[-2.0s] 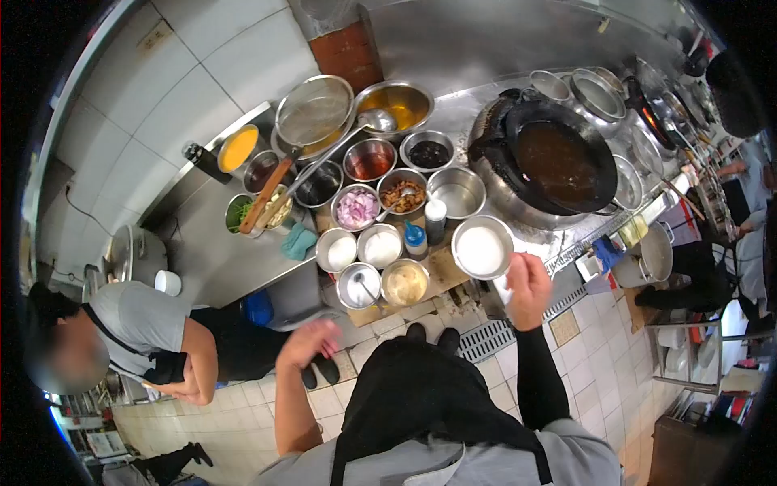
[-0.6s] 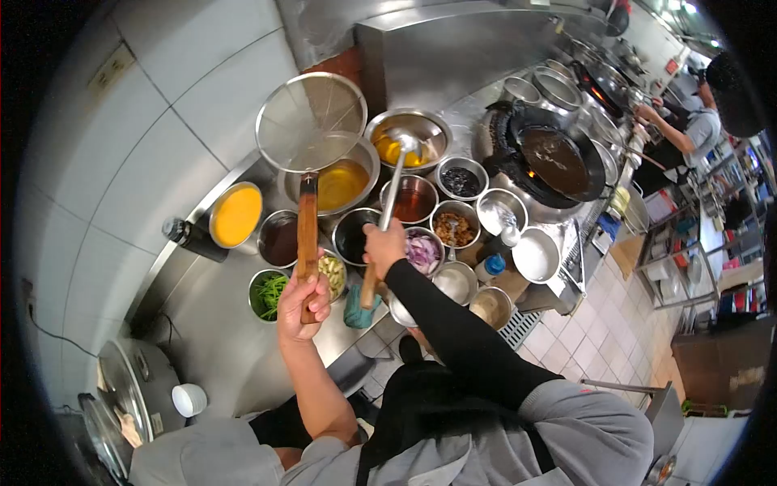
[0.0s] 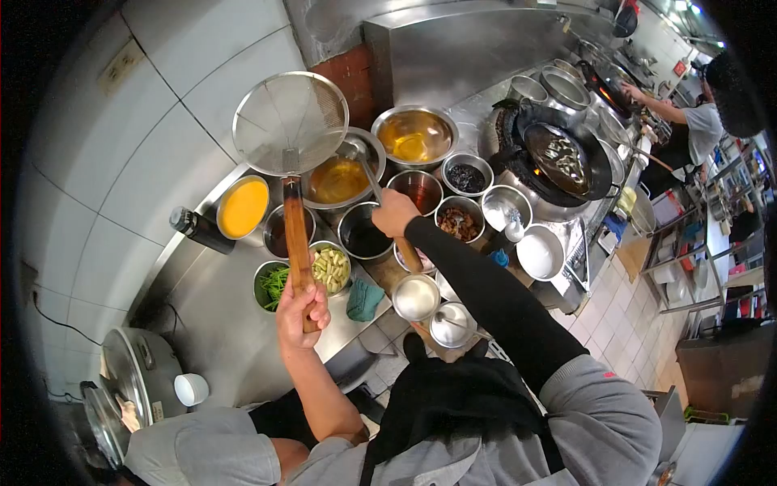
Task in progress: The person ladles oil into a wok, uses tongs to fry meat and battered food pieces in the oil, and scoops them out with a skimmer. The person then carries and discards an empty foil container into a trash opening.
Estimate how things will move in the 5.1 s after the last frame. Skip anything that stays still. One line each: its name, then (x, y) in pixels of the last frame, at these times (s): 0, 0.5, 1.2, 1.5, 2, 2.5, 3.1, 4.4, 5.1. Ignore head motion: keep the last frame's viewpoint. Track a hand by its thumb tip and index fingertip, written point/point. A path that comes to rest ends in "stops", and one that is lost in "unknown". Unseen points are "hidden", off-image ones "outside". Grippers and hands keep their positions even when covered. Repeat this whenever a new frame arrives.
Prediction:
mesh skimmer with wooden handle: (290, 146) (273, 159) (315, 149) (345, 158) (356, 169) (353, 167) (342, 170) (343, 157) (343, 157)
long steel ladle: (375, 186) (356, 197) (463, 163) (554, 163) (630, 194) (622, 151) (641, 163) (396, 198) (411, 211)
left hand: (311, 287)/(310, 258) (304, 301)/(299, 271) (335, 281)/(334, 255) (357, 269)/(361, 247) (368, 264)/(376, 248) (368, 267)/(380, 254) (357, 270)/(366, 257) (312, 304)/(316, 295) (312, 300)/(313, 300)
right hand: (378, 212)/(382, 208) (360, 196)/(367, 197) (458, 165)/(469, 169) (554, 171)/(547, 172) (625, 200)/(634, 210) (628, 155)/(632, 159) (639, 199)/(638, 198) (350, 241)/(354, 227) (396, 319)/(391, 303)

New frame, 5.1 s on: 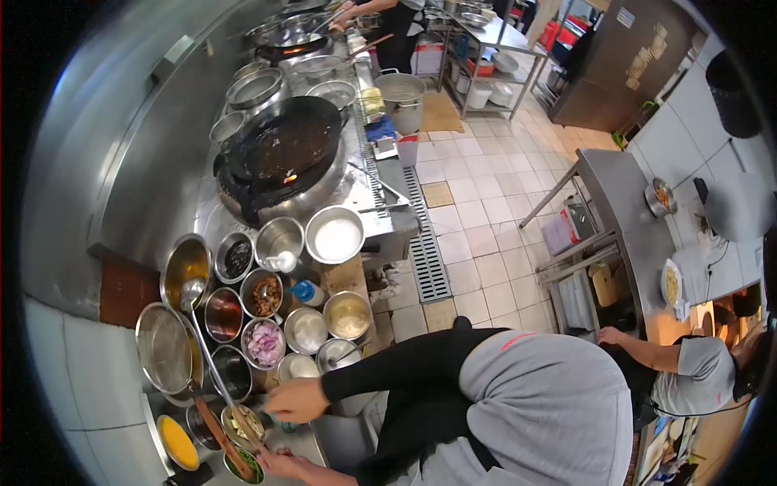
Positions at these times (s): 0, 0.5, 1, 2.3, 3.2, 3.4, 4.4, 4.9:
left hand: (259, 451)/(261, 449) (352, 324)/(377, 337) (547, 215)/(556, 221) (471, 172)/(469, 173) (412, 157)/(396, 155) (401, 148)/(384, 148) (388, 146)/(387, 148) (388, 147)/(386, 151)
right hand: (283, 420)/(272, 413) (530, 221)/(524, 221) (548, 221)/(539, 210) (559, 240)/(556, 245) (555, 231)/(560, 234) (550, 212)/(555, 216) (541, 199)/(546, 204) (541, 199)/(545, 204)

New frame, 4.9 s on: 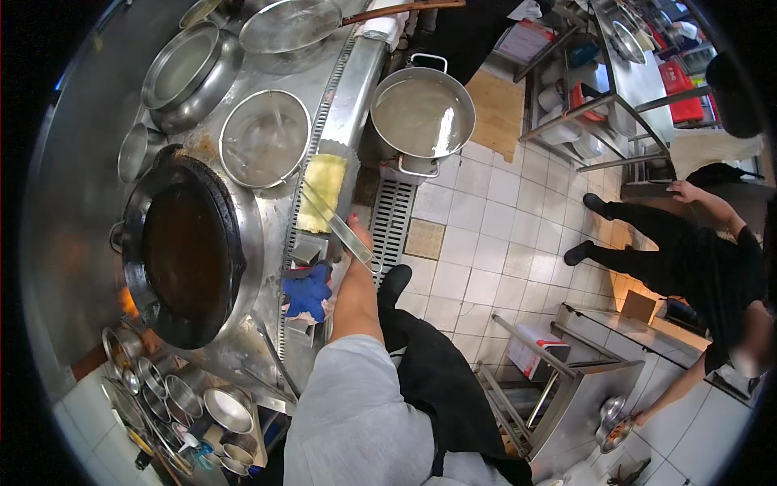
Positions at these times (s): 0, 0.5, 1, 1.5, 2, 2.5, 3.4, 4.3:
metal tongs: (274, 358) (274, 358) (274, 358) (274, 358) (274, 358) (274, 358) (284, 408) (456, 456)
left hand: (355, 221)/(354, 219) (356, 215)/(355, 223) (357, 223)/(356, 222) (358, 225)/(355, 217) (390, 300)/(385, 288) (310, 410)/(292, 407) (297, 456)/(288, 453) (407, 478)/(411, 471)
right hand: (471, 428)/(473, 430) (477, 425)/(478, 427) (478, 424)/(478, 427) (476, 430)/(475, 433) (485, 405)/(484, 408) (480, 382)/(476, 380) (402, 420)/(405, 415) (450, 463)/(444, 463)

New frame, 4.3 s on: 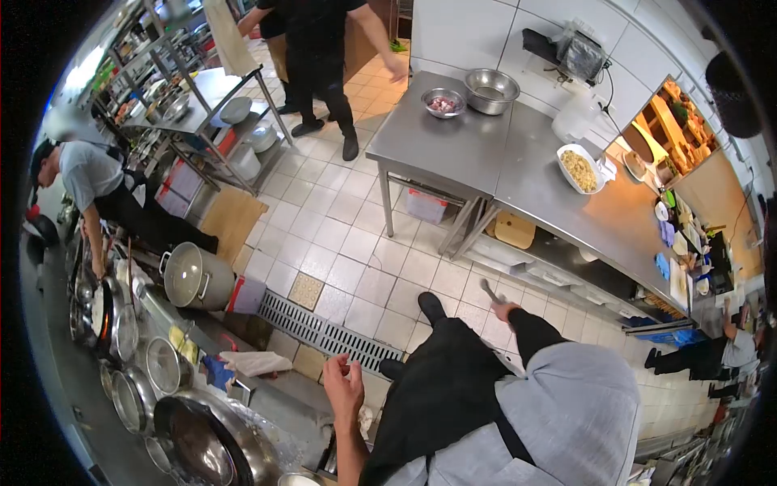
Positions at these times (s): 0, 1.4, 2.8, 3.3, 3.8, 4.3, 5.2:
metal tongs: (490, 293) (439, 182) (289, 355) (288, 339) (291, 354) (301, 349) (304, 357)
steel bowl of raw meat: (443, 103) (359, 156) (278, 373) (281, 385) (287, 390) stops
left hand: (355, 364)/(345, 357) (353, 178)/(352, 183) (303, 382)/(310, 389) (306, 390)/(315, 397) (313, 393)/(320, 397) (319, 393)/(326, 398) (320, 394)/(328, 399)
right hand: (490, 301)/(501, 307) (470, 198)/(463, 184) (308, 345)/(294, 338) (306, 321)/(284, 317) (308, 339)/(294, 336) (316, 334)/(292, 330) (319, 339)/(302, 332)

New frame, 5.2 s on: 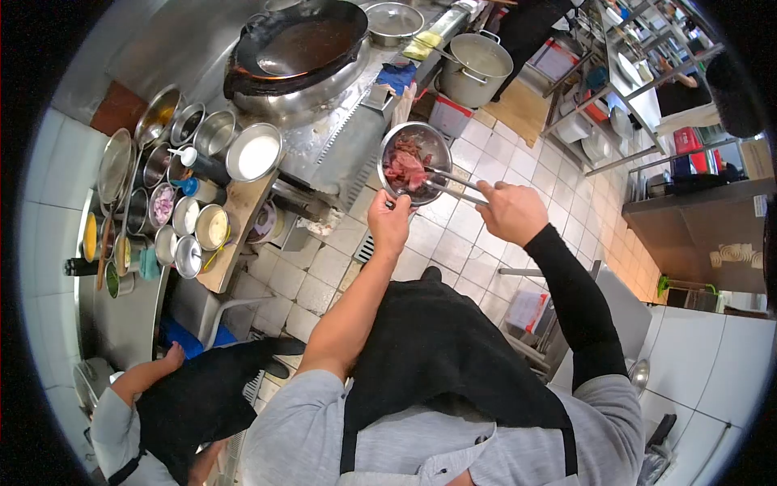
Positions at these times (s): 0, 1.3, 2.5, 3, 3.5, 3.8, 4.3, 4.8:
metal tongs: (454, 186) (470, 167) (490, 187) (487, 184) (485, 178) (488, 153) (397, 113) (339, 38)
steel bowl of raw meat: (414, 164) (415, 169) (431, 180) (432, 179) (431, 175) (413, 171) (346, 153) (322, 137)
left hand: (406, 195)/(399, 203) (405, 196)/(397, 202) (417, 207)/(410, 212) (418, 205)/(410, 211) (417, 204)/(410, 210) (400, 198)/(392, 206) (338, 184)/(330, 192) (316, 168)/(314, 168)
right hand: (485, 209)/(491, 191) (511, 184)/(504, 159) (530, 206)/(525, 185) (520, 206)/(516, 187) (522, 200)/(518, 185) (532, 182)/(530, 160) (438, 135)/(436, 117) (370, 43)/(372, 39)

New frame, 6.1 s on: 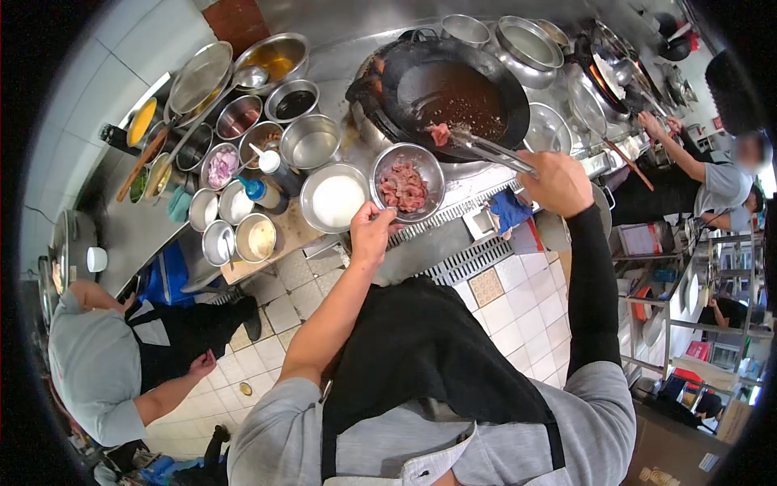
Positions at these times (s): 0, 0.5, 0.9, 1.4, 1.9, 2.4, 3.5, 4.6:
metal tongs: (489, 151) (462, 132) (465, 161) (530, 121) (470, 171) (464, 101) (524, 138) (536, 138)
right hand: (528, 176)/(526, 159) (496, 157)/(497, 140) (504, 182)/(501, 165) (546, 144)/(556, 140) (501, 185)/(493, 164) (486, 123)/(492, 115) (543, 157)/(548, 147) (549, 161)/(556, 155)

